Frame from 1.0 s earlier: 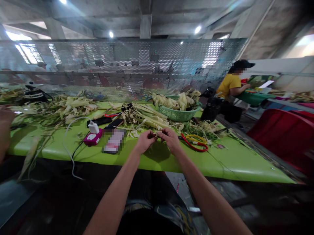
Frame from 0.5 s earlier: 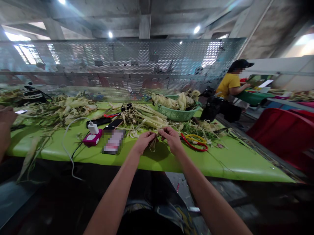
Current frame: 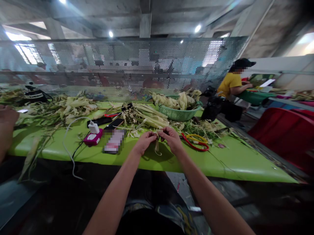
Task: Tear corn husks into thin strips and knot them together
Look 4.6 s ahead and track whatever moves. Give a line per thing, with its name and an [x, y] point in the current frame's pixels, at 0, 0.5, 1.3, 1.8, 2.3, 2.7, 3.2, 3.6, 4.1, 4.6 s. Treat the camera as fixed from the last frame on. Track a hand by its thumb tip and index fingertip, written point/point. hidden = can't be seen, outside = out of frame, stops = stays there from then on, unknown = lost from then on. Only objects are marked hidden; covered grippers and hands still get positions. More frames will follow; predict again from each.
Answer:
thin knotted corn husk strips: [158, 137] [158, 136] [157, 136] [158, 136] [157, 135] [156, 135] [154, 135] [157, 134] [153, 134] [151, 133]
left hand: [159, 137]/[157, 137] [159, 135]/[157, 136] [158, 135]/[156, 136] [158, 134]/[156, 134] [156, 133]/[155, 134] [156, 133]/[154, 133] [156, 133]/[154, 133] [157, 133]/[154, 132] [156, 132]/[154, 132] [152, 131]/[153, 132]
right hand: [159, 132]/[160, 133] [159, 131]/[162, 133] [159, 130]/[162, 133] [160, 130]/[161, 133] [161, 130]/[159, 131] [159, 131]/[159, 132] [157, 133]/[158, 133] [159, 131]/[159, 132] [197, 142]/[192, 137] [187, 140]/[184, 132]

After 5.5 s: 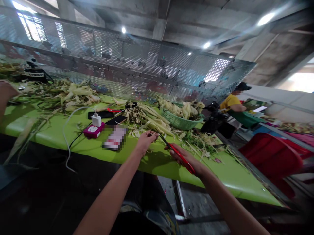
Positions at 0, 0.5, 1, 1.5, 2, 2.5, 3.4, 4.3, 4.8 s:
red and yellow handled scissors: [177, 153] [176, 153] [176, 151] [188, 149] [192, 151] stops
thin knotted corn husk strips: [156, 136] [155, 135] [156, 135] [155, 138] [162, 141] [163, 142] [165, 143] [161, 141] [161, 142]
left hand: [160, 134]/[157, 136] [159, 134]/[156, 136] [159, 134]/[157, 136] [158, 136]/[159, 133] [164, 141]/[160, 137] [163, 145]/[162, 142] [164, 147]/[161, 144] [163, 140]/[160, 139] [161, 138]/[157, 140]
right hand: [170, 150]/[166, 149] [169, 149]/[164, 149] [170, 150]/[168, 150] [191, 148]/[188, 142] [165, 140]/[164, 140] [167, 139]/[166, 142] [169, 139]/[168, 140] [163, 142]/[162, 144] [164, 142]/[163, 144]

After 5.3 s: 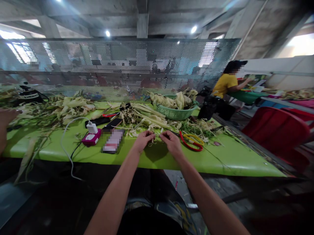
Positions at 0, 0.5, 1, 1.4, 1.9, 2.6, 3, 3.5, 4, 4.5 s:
thin knotted corn husk strips: [156, 136] [156, 136] [155, 136] [155, 136] [156, 136] [155, 136] [155, 136] [156, 135] [154, 132] [149, 131]
left hand: [157, 135]/[154, 137] [157, 135]/[155, 134] [155, 135]/[152, 134] [155, 134]/[151, 133] [154, 134]/[151, 134] [155, 135]/[153, 135] [156, 134]/[153, 136] [153, 131]/[150, 133] [152, 130]/[150, 133] [150, 133]/[148, 133]
right hand: [160, 135]/[161, 137] [158, 136]/[160, 138] [156, 140]/[158, 143] [158, 137]/[159, 140] [161, 134]/[162, 137] [157, 138]/[157, 140] [158, 137]/[158, 140] [161, 133]/[162, 139] [160, 129]/[159, 130] [148, 130]/[150, 131]

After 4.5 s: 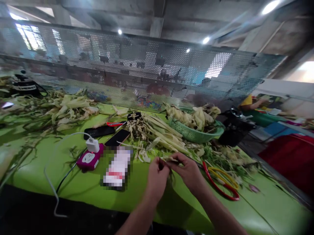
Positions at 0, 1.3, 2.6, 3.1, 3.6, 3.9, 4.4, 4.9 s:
pale corn husk leaf: hidden hidden [172, 139] [177, 143] [178, 141] [179, 142] [182, 137] [175, 130]
left hand: [169, 164]/[166, 164] [167, 159]/[165, 163] [179, 150]/[180, 143] [178, 145]/[174, 141] [177, 146]/[172, 141] [180, 148]/[175, 143] [173, 142]/[169, 140] [157, 131]/[152, 130]
right hand: [167, 162]/[169, 162] [175, 143]/[173, 141] [182, 150]/[181, 147] [185, 148]/[178, 144] [184, 151]/[183, 148] [183, 152]/[183, 153] [189, 146]/[189, 148] [192, 140]/[192, 142]

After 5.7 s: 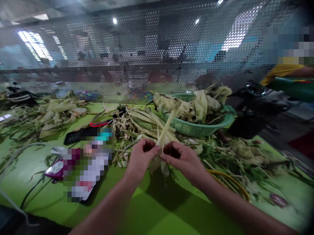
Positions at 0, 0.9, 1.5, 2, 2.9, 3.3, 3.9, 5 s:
pale corn husk leaf: [162, 142] [165, 146] [164, 148] [165, 143] [166, 145] [163, 147] [160, 145] [165, 143]
left hand: [161, 146]/[156, 147] [164, 152]/[163, 154] [164, 154]/[164, 156] [155, 142]/[156, 146] [158, 145]/[157, 145] [167, 151]/[169, 152] [148, 141]/[148, 142] [165, 154]/[166, 154]
right hand: [162, 155]/[164, 154] [165, 154]/[165, 155] [169, 154]/[170, 157] [171, 143]/[174, 146] [168, 145]/[169, 148] [164, 149]/[168, 152] [163, 156]/[167, 159] [166, 153]/[168, 156]

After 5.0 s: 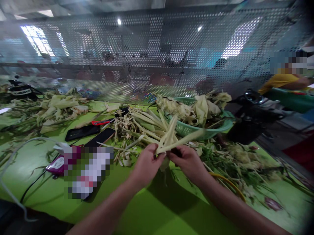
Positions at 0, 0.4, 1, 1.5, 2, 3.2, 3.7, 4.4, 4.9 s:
pale corn husk leaf: [167, 144] [142, 122] [164, 136] [169, 148] [164, 143] [169, 146] [173, 143] [168, 146] [163, 148]
left hand: [168, 155]/[168, 155] [130, 128]/[129, 130] [158, 142]/[157, 142] [166, 154]/[172, 153] [156, 142]/[163, 145] [165, 150]/[167, 151] [168, 155]/[166, 155] [162, 149]/[164, 146] [162, 145]/[171, 146]
right hand: [167, 154]/[170, 156] [177, 141]/[180, 144] [169, 150]/[170, 150] [167, 150]/[172, 148] [169, 148]/[169, 146] [170, 148]/[173, 148] [175, 145]/[178, 144] [169, 151]/[172, 150] [162, 158]/[165, 156]

